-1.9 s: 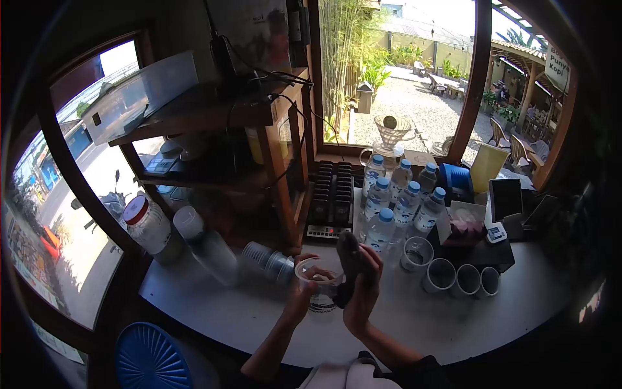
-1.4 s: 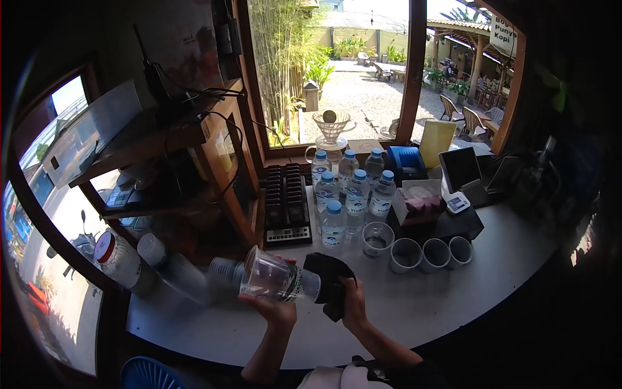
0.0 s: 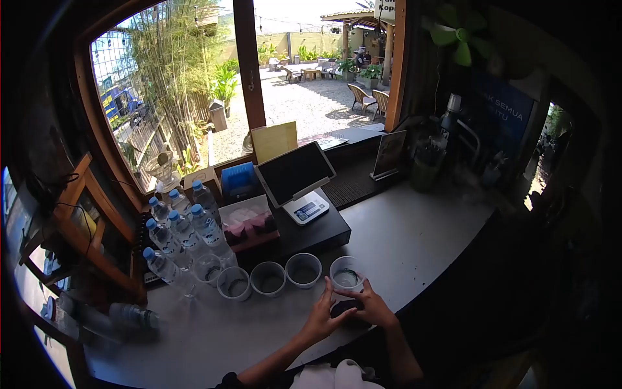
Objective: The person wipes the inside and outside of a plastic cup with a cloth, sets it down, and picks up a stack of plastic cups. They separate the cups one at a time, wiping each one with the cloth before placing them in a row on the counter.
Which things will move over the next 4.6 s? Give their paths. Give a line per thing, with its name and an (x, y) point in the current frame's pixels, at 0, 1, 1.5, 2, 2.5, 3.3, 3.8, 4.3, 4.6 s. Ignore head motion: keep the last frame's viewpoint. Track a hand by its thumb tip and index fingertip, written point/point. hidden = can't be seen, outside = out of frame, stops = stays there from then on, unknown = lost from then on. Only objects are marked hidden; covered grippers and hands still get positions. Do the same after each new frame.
dark cloth: (348, 312) (293, 322) (195, 337) (161, 341) (169, 343) (135, 327) (136, 326) (150, 326) (137, 334)
clear plastic cup: (347, 275) (335, 258) stops
clear plastic cup: hidden hidden hidden (139, 318) (150, 314) (138, 311) (140, 326) (141, 348) (150, 362)
left hand: (356, 312)/(328, 278) (286, 327)/(284, 307) (181, 335)/(180, 327) (129, 321)/(124, 312) (128, 321)/(126, 313) (126, 319)/(139, 307) (130, 331)/(147, 319) (127, 348)/(154, 336) (130, 350)/(159, 348)
right hand: (346, 313)/(339, 294) (293, 317)/(289, 308) (199, 343)/(191, 323) (156, 341)/(151, 329) (167, 340)/(161, 328) (148, 352)/(135, 345) (130, 340)/(132, 311) (149, 320)/(146, 300) (131, 324)/(134, 321)

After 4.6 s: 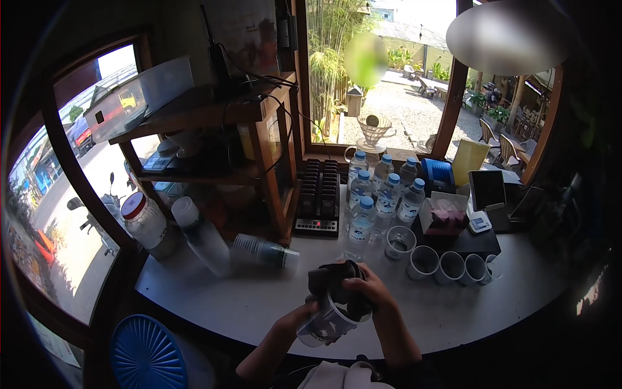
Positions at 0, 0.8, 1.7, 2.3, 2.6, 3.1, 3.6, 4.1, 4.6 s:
dark cloth: (338, 285) (307, 258) (347, 286) (364, 298) (462, 319) (534, 310) (522, 295) (528, 294) (466, 302)
clear plastic cup: (328, 321) (306, 274) (319, 274) (328, 262) (403, 281) (516, 290) (508, 269) (504, 264) (504, 264)
left hand: (311, 302)/(342, 306) (290, 259)/(316, 253) (332, 293)/(301, 254) (318, 264)/(311, 251) (405, 307)/(392, 261) (491, 320)/(494, 287) (496, 307)/(486, 286) (497, 309)/(494, 291) (415, 319)/(414, 307)
right hand: (344, 272)/(334, 269) (314, 297)/(315, 291) (349, 267)/(344, 269) (355, 309)/(356, 304) (424, 317)/(419, 302) (490, 323)/(495, 307) (492, 291)/(492, 281) (495, 293)/(492, 293) (429, 307)/(421, 302)

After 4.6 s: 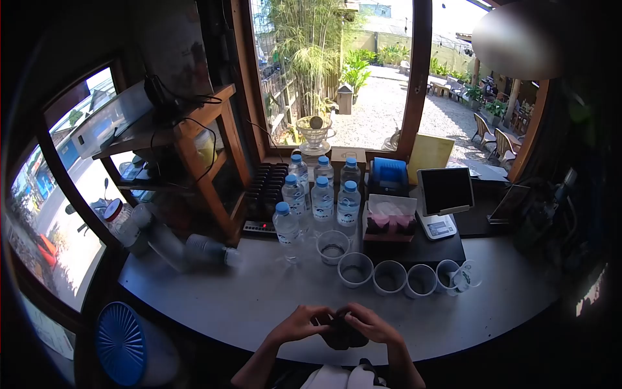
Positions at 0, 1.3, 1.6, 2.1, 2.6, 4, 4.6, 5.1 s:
dark cloth: (342, 329) (228, 283) (228, 283) (251, 288) (241, 288) (233, 288) (230, 275) (183, 277)
clear plastic cup: hidden (235, 268) (242, 261) (244, 277) (255, 295) (235, 270) (227, 273) (236, 266)
left hand: (330, 330)/(334, 317) (211, 262)/(203, 248) (226, 276)/(216, 256) (243, 283)/(248, 269) (235, 299)/(264, 286) (219, 257)/(250, 265) (221, 274)/(237, 273) (213, 268)/(236, 266)
right hand: (344, 320)/(339, 314) (245, 283)/(246, 259) (246, 283)/(258, 265) (297, 286)/(297, 280) (273, 278)/(281, 273) (274, 281)/(290, 266) (281, 269)/(291, 265) (220, 307)/(221, 302)

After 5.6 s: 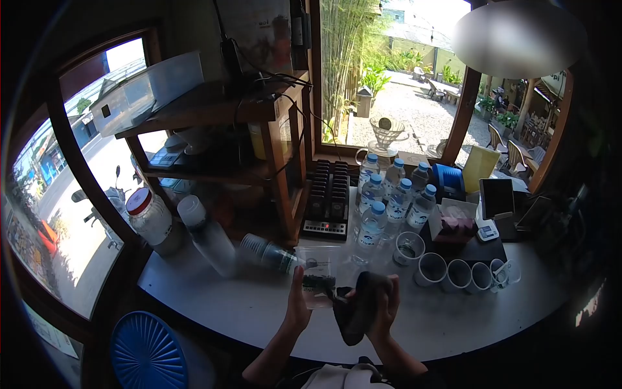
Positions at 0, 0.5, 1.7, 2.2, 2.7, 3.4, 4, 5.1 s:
dark cloth: (362, 305) (369, 266) (359, 266) (364, 266) (356, 257) (371, 261) (374, 310) (507, 324)
clear plastic cup: (317, 277) (344, 285) (334, 258) (341, 275) (345, 268) (337, 282) (370, 270) (518, 295)
left hand: (295, 267)/(320, 267) (356, 303)/(338, 274) (325, 264)/(336, 250) (336, 284)/(319, 232) (327, 263)/(317, 244) (319, 269)/(342, 269) (341, 271)/(353, 260) (508, 323)/(503, 298)
right hand: (377, 289)/(376, 282) (353, 262)/(375, 251) (339, 289)/(358, 263) (362, 279)/(354, 258) (341, 279)/(341, 264) (360, 277)/(372, 259) (367, 319)/(370, 312) (506, 310)/(512, 298)

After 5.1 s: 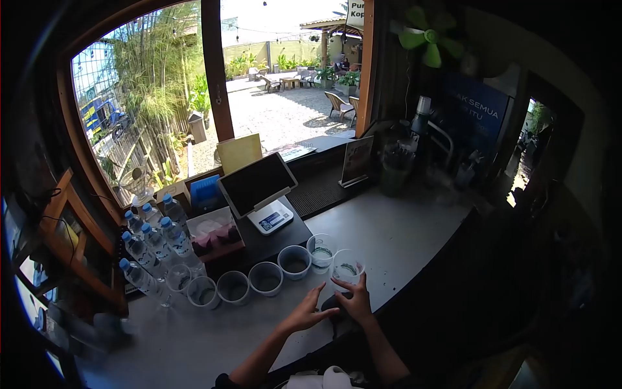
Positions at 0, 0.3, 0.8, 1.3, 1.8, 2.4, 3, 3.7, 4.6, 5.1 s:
dark cloth: (340, 311) (341, 313) (311, 319) (216, 341) (145, 344) (142, 346) (144, 358) (104, 327) (120, 320) (101, 316)
clear plastic cup: (346, 270) (346, 269) (327, 278) stops
clear plastic cup: hidden hidden hidden hidden hidden (124, 326) (113, 326) (120, 327) (112, 321) (114, 338)
short stack of plastic cups: (115, 328) (115, 328) (115, 328) (115, 328) (106, 324) (93, 324) (73, 323) stops
left hand: (338, 312)/(323, 283) (333, 309)/(320, 283) (306, 316)/(295, 291) (216, 349)/(215, 334) (107, 328)/(102, 323) (105, 329)/(100, 323) (100, 324)/(116, 316) (105, 325)/(120, 315) (104, 330)/(105, 319) (106, 341)/(112, 316)
right hand: (336, 294)/(334, 279) (335, 296)/(336, 281) (309, 305)/(313, 298) (211, 345)/(210, 333) (145, 341)/(141, 332) (139, 342)/(134, 336) (138, 347)/(128, 340) (113, 341)/(99, 327) (119, 344)/(116, 309) (113, 337)/(102, 321)

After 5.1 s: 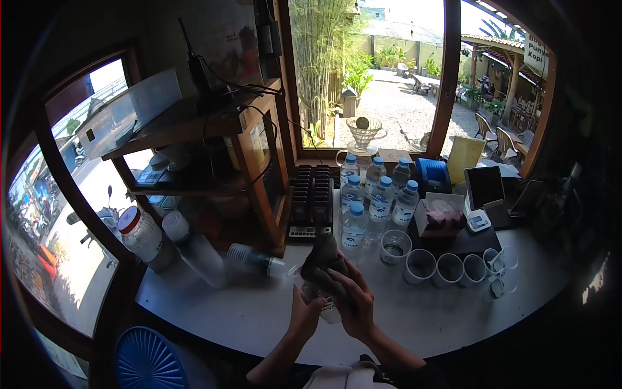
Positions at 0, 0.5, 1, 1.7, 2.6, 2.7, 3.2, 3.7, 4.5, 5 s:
dark cloth: (325, 265) (346, 290) (333, 266) (350, 289) (313, 288) (315, 285) (363, 267) (323, 308) (377, 308) (432, 331)
clear plastic cup: (321, 295) (297, 286) (312, 274) (296, 297) (321, 328) (322, 328) (311, 299) (276, 280) (356, 320) (439, 291)
left hand: (322, 300)/(313, 264) (261, 277)/(297, 254) (307, 281)/(302, 263) (261, 278)/(302, 271) (303, 295)/(335, 306) (308, 294)/(338, 308) (297, 283)/(320, 286) (242, 293)/(256, 255) (368, 338)/(346, 299) (453, 311)/(429, 271)
right hand: (331, 295)/(329, 271) (364, 286)/(350, 276) (319, 296)/(332, 270) (360, 292)/(356, 283) (324, 271)/(315, 266) (331, 270)/(319, 270) (376, 261)/(368, 252) (351, 294)/(335, 292) (382, 304)/(372, 304) (444, 314)/(457, 289)

